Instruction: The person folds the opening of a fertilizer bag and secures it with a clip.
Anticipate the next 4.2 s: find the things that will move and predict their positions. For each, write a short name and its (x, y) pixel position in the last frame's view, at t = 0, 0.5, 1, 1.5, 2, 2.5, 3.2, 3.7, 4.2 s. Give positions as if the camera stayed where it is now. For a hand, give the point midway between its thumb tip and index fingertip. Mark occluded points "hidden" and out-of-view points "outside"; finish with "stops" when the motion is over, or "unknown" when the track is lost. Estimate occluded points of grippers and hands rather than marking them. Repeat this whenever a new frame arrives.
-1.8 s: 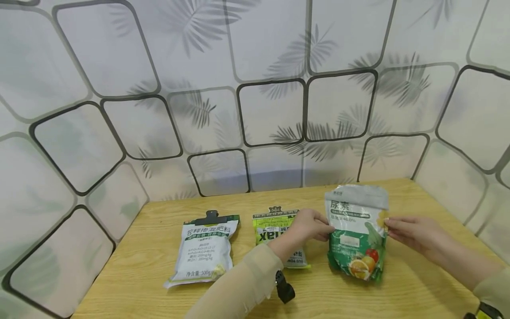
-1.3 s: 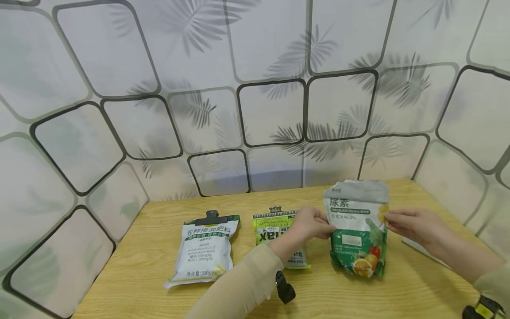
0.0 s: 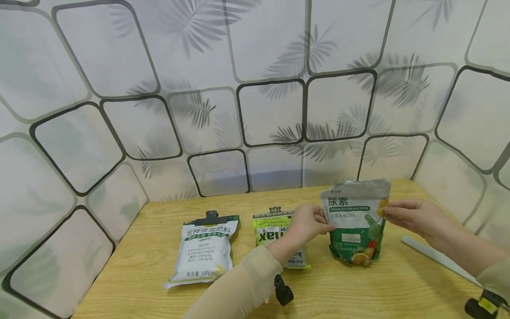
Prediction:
left hand: (332, 227) (332, 228) (330, 227) (330, 222) (327, 215) (328, 207) (328, 202) (328, 201) (326, 198)
right hand: (384, 209) (384, 212) (384, 210) (384, 208) (383, 206) (384, 204) (383, 202) (381, 200) (383, 196)

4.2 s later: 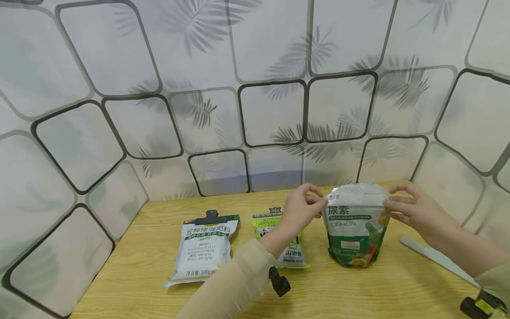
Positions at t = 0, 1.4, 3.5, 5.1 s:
left hand: (326, 198) (329, 207) (330, 211) (330, 212)

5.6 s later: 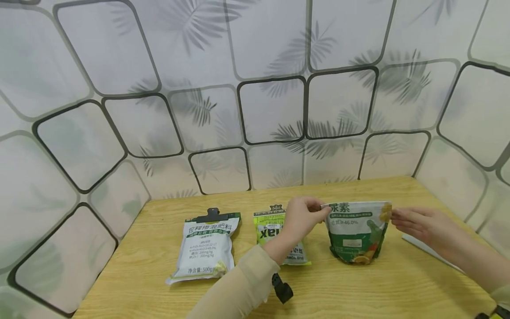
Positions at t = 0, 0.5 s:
right hand: (395, 212) (400, 220)

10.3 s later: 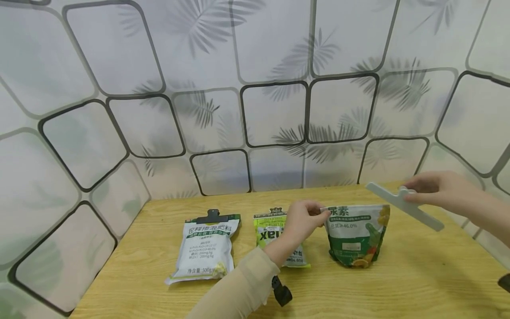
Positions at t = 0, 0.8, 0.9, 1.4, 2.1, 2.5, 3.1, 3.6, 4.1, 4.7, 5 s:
long pale grey bag clip: (405, 205) (387, 198) (385, 198) (376, 199) (369, 201) (367, 203) (363, 203) (362, 203) (359, 204) (360, 210) (358, 211)
right hand: (403, 191) (383, 196) (380, 196) (370, 198) (363, 203) (363, 203) (359, 206) (362, 207) (361, 204) (359, 205) (356, 206)

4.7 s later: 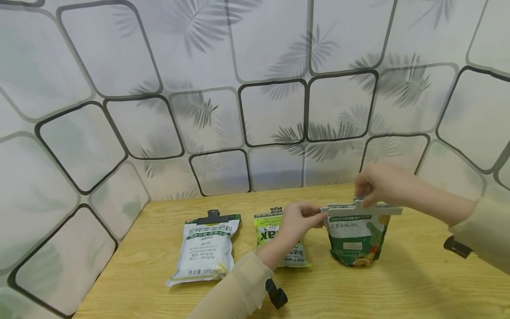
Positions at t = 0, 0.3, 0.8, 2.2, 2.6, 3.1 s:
right hand: (359, 204) (356, 205) (352, 207) (349, 208) (358, 210) (366, 211)

